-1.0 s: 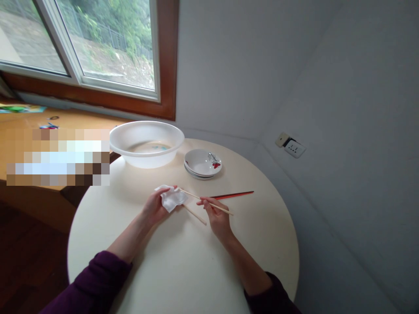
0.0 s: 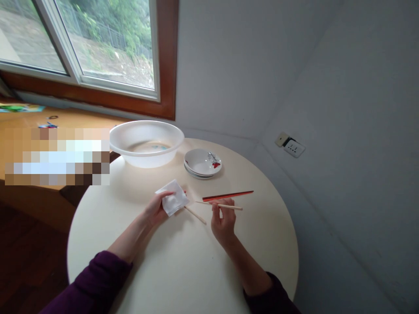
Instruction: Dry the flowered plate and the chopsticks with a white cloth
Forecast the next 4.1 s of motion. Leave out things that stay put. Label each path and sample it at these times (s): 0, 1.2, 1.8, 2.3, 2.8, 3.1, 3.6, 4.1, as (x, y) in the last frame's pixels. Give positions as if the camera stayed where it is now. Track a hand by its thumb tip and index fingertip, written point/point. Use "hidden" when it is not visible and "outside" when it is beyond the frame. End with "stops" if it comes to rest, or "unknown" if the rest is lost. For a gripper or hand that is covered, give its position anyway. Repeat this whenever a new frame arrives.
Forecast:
white cloth: (174, 198) (184, 205) (170, 208) (157, 202) (155, 197) (154, 196) (152, 193) (152, 192)
light wooden chopstick: (218, 205) (200, 209) (186, 207) stops
left hand: (175, 193)/(180, 187) (187, 197)/(192, 196) (173, 187)/(165, 199) (157, 182)/(151, 193) (163, 182)/(154, 194) (165, 182)/(156, 193) stops
right hand: (215, 204)/(208, 207) (193, 207)/(196, 213) (188, 213)/(193, 222) (192, 213)/(197, 220) stops

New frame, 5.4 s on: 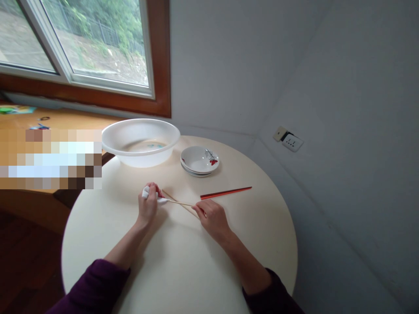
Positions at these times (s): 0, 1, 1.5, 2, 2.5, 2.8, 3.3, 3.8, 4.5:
white cloth: (149, 193) (154, 192) (152, 192) (156, 193) (158, 199) stops
light wooden chopstick: (185, 205) (188, 202) (188, 200) (191, 201) (199, 203) (217, 202) (223, 202) (225, 197) (225, 195)
left hand: (156, 183)/(158, 193) (162, 187)/(164, 196) (161, 187)/(161, 194) (166, 186)/(164, 194) stops
right hand: (194, 206)/(197, 211) (198, 202)/(200, 208) (200, 201)/(202, 208) (199, 201)/(199, 205) (200, 203)/(197, 205) (214, 201)/(211, 202) (220, 199)/(217, 201) (224, 196)/(221, 198) (222, 196)/(221, 197)

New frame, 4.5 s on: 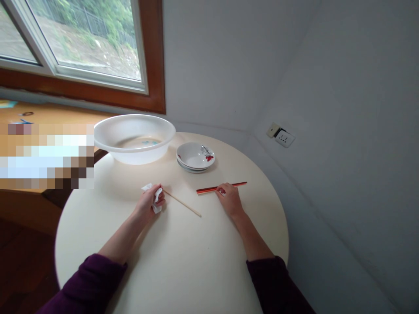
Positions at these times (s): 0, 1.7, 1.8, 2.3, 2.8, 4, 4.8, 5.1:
white cloth: (155, 197) (164, 194) (166, 194) (175, 196) (167, 205) (151, 201) stops
light wooden chopstick: (181, 202) (182, 183) (177, 184) (168, 193) (164, 198) (173, 207) (176, 204) (178, 204)
left hand: (163, 185)/(158, 191) (168, 191)/(166, 185) (170, 193)/(170, 185) (178, 193)/(181, 189) (175, 187)/(164, 199) (154, 182)/(142, 192) stops
right hand: (218, 191)/(217, 192) (195, 200)/(195, 204) (191, 202)/(191, 205) (185, 205)/(185, 204) (178, 212)/(181, 220) (182, 213)/(186, 227) (187, 207)/(198, 218) (191, 206)/(202, 218)

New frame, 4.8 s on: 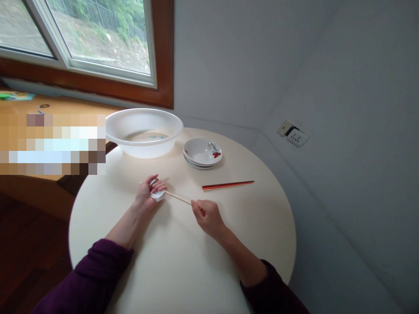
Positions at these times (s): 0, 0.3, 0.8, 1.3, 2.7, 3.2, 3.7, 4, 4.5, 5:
white cloth: (157, 194) (158, 194) (165, 188) (173, 194) (179, 194) (181, 199) (180, 200) (180, 199) (179, 197) (178, 195)
light wooden chopstick: (182, 199) (184, 199) (191, 195) (201, 194) (212, 192) (218, 196) (220, 197) (221, 197) (221, 196) (217, 182)
left hand: (159, 176)/(148, 185) (159, 176)/(148, 186) (164, 173)/(165, 180) (172, 177)/(182, 180) (176, 180)/(185, 183) (180, 184)/(188, 190) (180, 184)/(189, 190) (179, 184)/(189, 189) (178, 183)/(185, 188) (176, 181)/(187, 185)
right hand: (193, 202)/(204, 214) (196, 201)/(208, 215) (206, 195)/(215, 211) (218, 189)/(222, 208) (214, 188)/(210, 197) (203, 192)/(198, 193) (200, 195)/(195, 195) (200, 194)/(195, 195) (201, 194)/(197, 195) (204, 192)/(203, 202)

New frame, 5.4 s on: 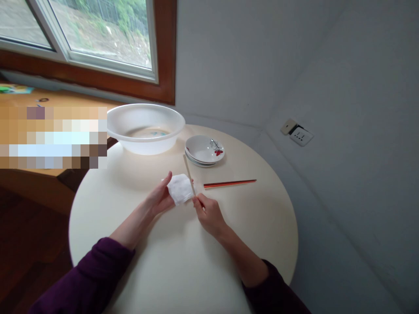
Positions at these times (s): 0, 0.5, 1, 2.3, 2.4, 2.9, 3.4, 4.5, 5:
white cloth: (180, 188) (176, 199) (165, 193) (158, 182) (158, 182) (156, 189) (159, 190) stops
light wooden chopstick: (191, 180) (177, 192) (181, 198) (182, 200) (182, 200) (184, 199) (186, 188) (190, 188) (191, 188)
left hand: (174, 172)/(189, 177) (183, 180)/(174, 190) (170, 172)/(158, 184) (165, 176)/(163, 187) (166, 177)/(163, 186) (158, 174)/(146, 181) (165, 172)/(166, 176) (167, 174)/(170, 174) (168, 175)/(171, 175)
right hand: (194, 197)/(196, 209) (190, 205)/(189, 211) (189, 203)/(191, 213) (190, 205)/(193, 215) (191, 204)/(194, 215) (192, 202)/(201, 214) (198, 195)/(208, 208) (201, 194)/(200, 202) (202, 194)/(200, 199)

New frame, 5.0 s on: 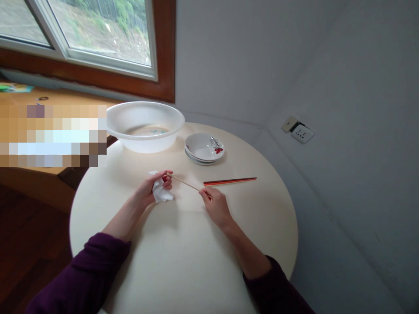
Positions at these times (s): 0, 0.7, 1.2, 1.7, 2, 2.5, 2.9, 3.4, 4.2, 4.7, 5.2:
white cloth: (162, 189) (161, 189) (164, 193) (168, 199) stops
light wooden chopstick: (191, 186) (191, 186) (199, 187) (208, 196) (223, 193) (228, 188) stops
left hand: (167, 173)/(170, 173) (167, 174)/(171, 173) (176, 181)/(178, 181) (184, 190)/(185, 191) stops
right hand: (202, 192)/(200, 197) (201, 192)/(199, 196) (203, 190)/(201, 191) (201, 195)/(197, 197) (214, 192)/(212, 195) (220, 189)/(217, 190) (219, 187)/(216, 190) (219, 185)/(216, 188) (220, 185)/(218, 188) (217, 186)/(215, 189) (215, 187)/(213, 189)

